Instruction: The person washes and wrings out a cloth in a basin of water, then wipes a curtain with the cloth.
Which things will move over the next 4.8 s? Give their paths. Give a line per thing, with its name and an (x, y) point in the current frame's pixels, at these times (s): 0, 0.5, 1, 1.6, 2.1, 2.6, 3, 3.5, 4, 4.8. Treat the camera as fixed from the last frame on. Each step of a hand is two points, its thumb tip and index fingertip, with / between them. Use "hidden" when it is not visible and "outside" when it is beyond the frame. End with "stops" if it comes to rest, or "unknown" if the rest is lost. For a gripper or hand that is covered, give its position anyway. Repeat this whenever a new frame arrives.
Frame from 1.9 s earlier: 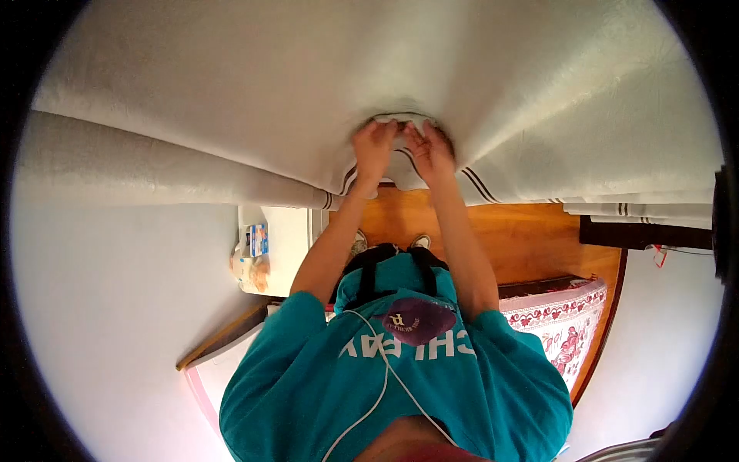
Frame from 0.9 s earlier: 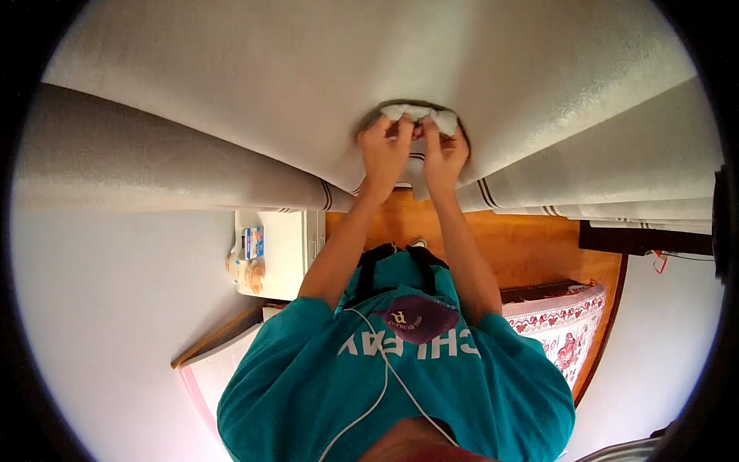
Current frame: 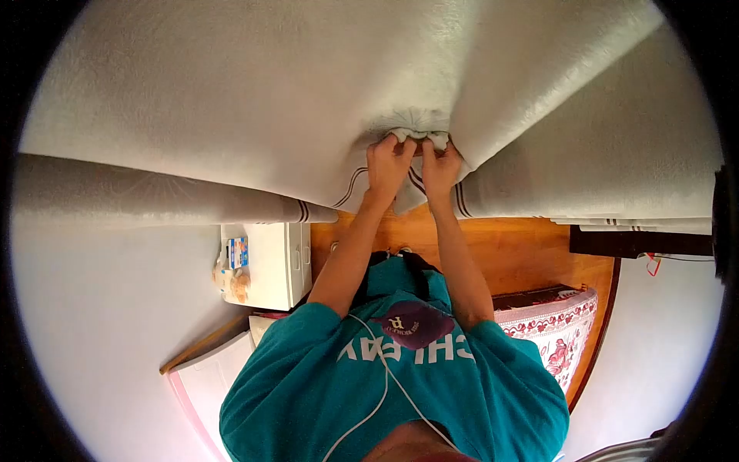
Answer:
small pale grey cloth: (418, 136) (384, 136) (276, 209) (319, 131) (317, 134) (351, 132) (366, 127) (360, 135) (315, 129) (306, 129)
left hand: (410, 140)/(404, 145) (377, 138)/(371, 145) (268, 214)/(269, 211) (307, 138)/(309, 136) (306, 145)/(305, 153) (344, 137)/(338, 148) (355, 127)/(351, 133) (350, 141)/(346, 151) (303, 137)/(305, 141) (290, 130)/(286, 140)
right hand: (426, 140)/(431, 139) (395, 139)/(397, 139) (293, 212)/(300, 202) (333, 132)/(334, 130) (325, 139)/(333, 134) (360, 141)/(367, 139) (372, 131)/(381, 124) (367, 139)/(375, 135) (317, 136)/(327, 131) (317, 139)/(327, 131)

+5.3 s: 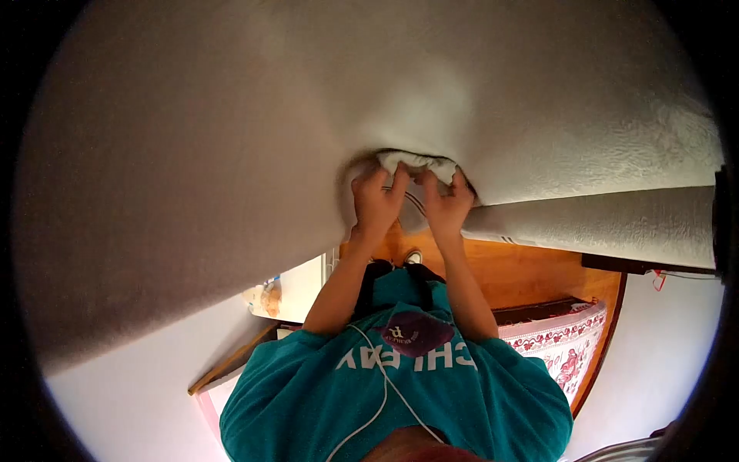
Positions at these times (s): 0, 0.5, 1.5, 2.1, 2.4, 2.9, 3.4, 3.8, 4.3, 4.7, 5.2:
small pale grey cloth: (418, 163) (417, 178) (304, 253) (410, 218) (420, 207) (386, 162) (374, 162) (371, 236) (404, 270) (348, 183) (356, 170)
left hand: (402, 169)/(395, 174) (406, 188)/(399, 193) (300, 268)/(300, 262) (402, 218)/(395, 221) (409, 213)/(403, 217) (378, 174)/(372, 178) (367, 170)/(361, 178) (364, 242)/(359, 245) (407, 293)/(406, 283) (346, 197)/(347, 194) (353, 174)/(350, 178)
right hand: (428, 172)/(434, 163) (424, 186)/(431, 182) (313, 253)/(316, 240) (417, 238)/(422, 232) (427, 221)/(429, 218) (396, 170)/(401, 178) (385, 172)/(389, 171) (384, 245)/(389, 248) (426, 263)/(423, 263) (361, 187)/(362, 191) (366, 173)/(377, 187)

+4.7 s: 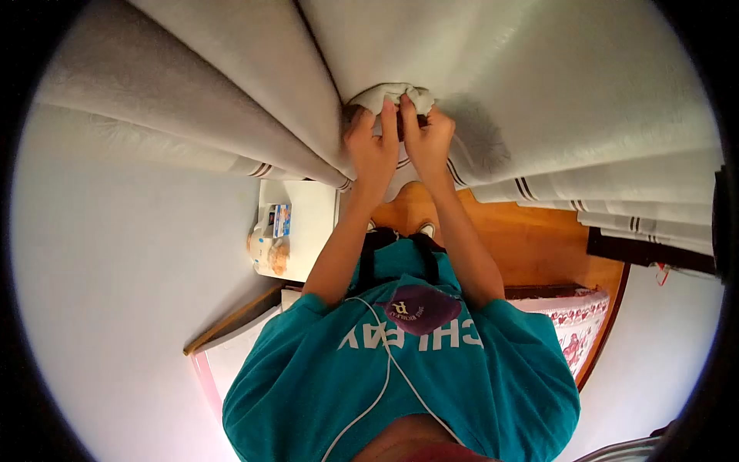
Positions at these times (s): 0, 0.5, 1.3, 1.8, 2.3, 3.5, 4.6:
small pale grey cloth: (393, 96) (389, 104) (400, 127) (449, 206) (521, 248) hidden hidden
grey curtain with brown stripes: (369, 58) (369, 58) (369, 58) (369, 58) (369, 58) (464, 122) (364, 63)
left hand: (391, 106)/(389, 108) (387, 106)/(382, 113) (401, 131)/(394, 138) (437, 209)/(433, 214) (515, 241)/(514, 234) (555, 205)/(544, 197) (371, 198)/(366, 195)
right hand: (405, 100)/(404, 108) (399, 108)/(407, 124) (410, 134)/(413, 144) (453, 223)/(458, 214) (523, 265)/(529, 259) (562, 202)/(572, 176) (346, 181)/(344, 181)

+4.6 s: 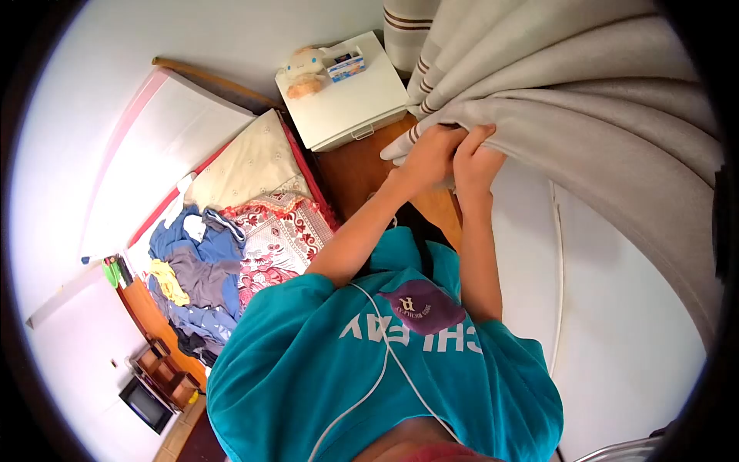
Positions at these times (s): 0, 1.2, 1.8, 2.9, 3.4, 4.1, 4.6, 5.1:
grey curtain with brown stripes: (543, 87) outside outside outside outside outside outside outside
left hand: (466, 155)/(465, 148) (400, 1)/outside outside outside outside (427, 25)/(426, 15) (419, 30)/(412, 22) (431, 21)/(417, 17)
right hand: (483, 124)/(477, 120) outside (414, 1)/outside outside (430, 28)/(425, 32) (424, 42)/(445, 35) (428, 35)/(448, 32) (479, 38)/(511, 42)

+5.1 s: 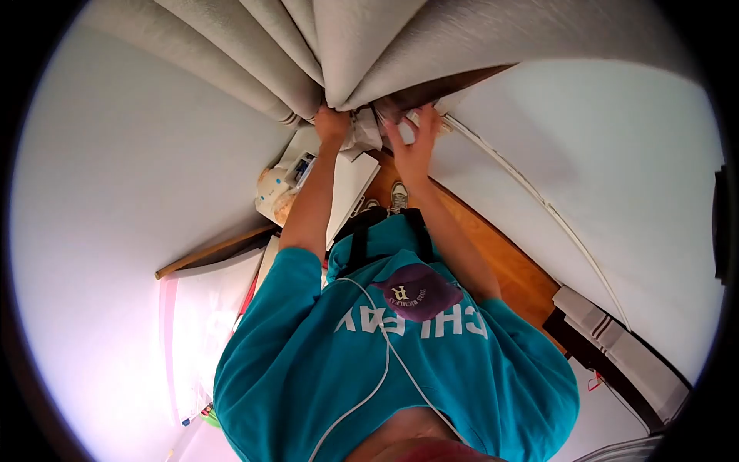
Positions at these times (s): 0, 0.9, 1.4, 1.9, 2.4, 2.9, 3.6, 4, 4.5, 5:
small pale grey cloth: hidden hidden (422, 201) (518, 294) (556, 345) (585, 352) (610, 346) (603, 337) (589, 319) (585, 304)
grey curtain with brown stripes: (352, 55) (398, 88) (404, 53) (453, 144) stops
grey curtain with brown stripes: (624, 350) (624, 350) (624, 350) (624, 350) (624, 350) (624, 350) (622, 347) (631, 343) (631, 344) (632, 331)
left hand: (347, 101)/(333, 103) (378, 137)/(364, 130) (423, 164)/(430, 177) (530, 281)/(524, 279) (565, 344)/(565, 339) (598, 350)/(605, 336) (609, 329)/(609, 326) (599, 328)/(603, 323) (588, 315)/(594, 310) (585, 300)/(590, 295)
right hand: (400, 119)/(428, 99) (438, 140)/(439, 135) (465, 220)/(458, 218) (530, 305)/(526, 300) (554, 341)/(549, 343) (587, 352)/(582, 351) (609, 348)/(610, 347) unknown

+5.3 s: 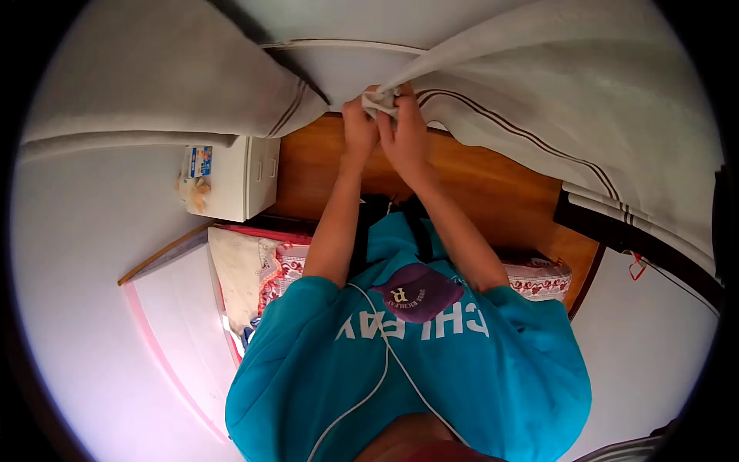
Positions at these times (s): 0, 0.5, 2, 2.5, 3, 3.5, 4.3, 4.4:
small pale grey cloth: (379, 103) (259, 103) (534, 196) (599, 208) (631, 202) (638, 215) (651, 194) (656, 195)
grey curtain with brown stripes: (577, 104) (483, 79) (511, 79) (610, 144) (655, 176) (688, 219) stops
left hand: (386, 102)/(387, 90) (275, 96)/(271, 88) (394, 83)/(398, 91) (601, 224)/(615, 216) (616, 173)/(627, 157) (636, 223)/(632, 206) (652, 200)/(649, 185) (655, 199)/(653, 187)
right hand: (381, 111)/(393, 104) (265, 115)/(274, 103) (532, 202)/(536, 200) (592, 210)/(591, 208) (633, 202)/(630, 202) (641, 218)/(643, 213) (652, 200)/(652, 194) (655, 202)/(655, 198)

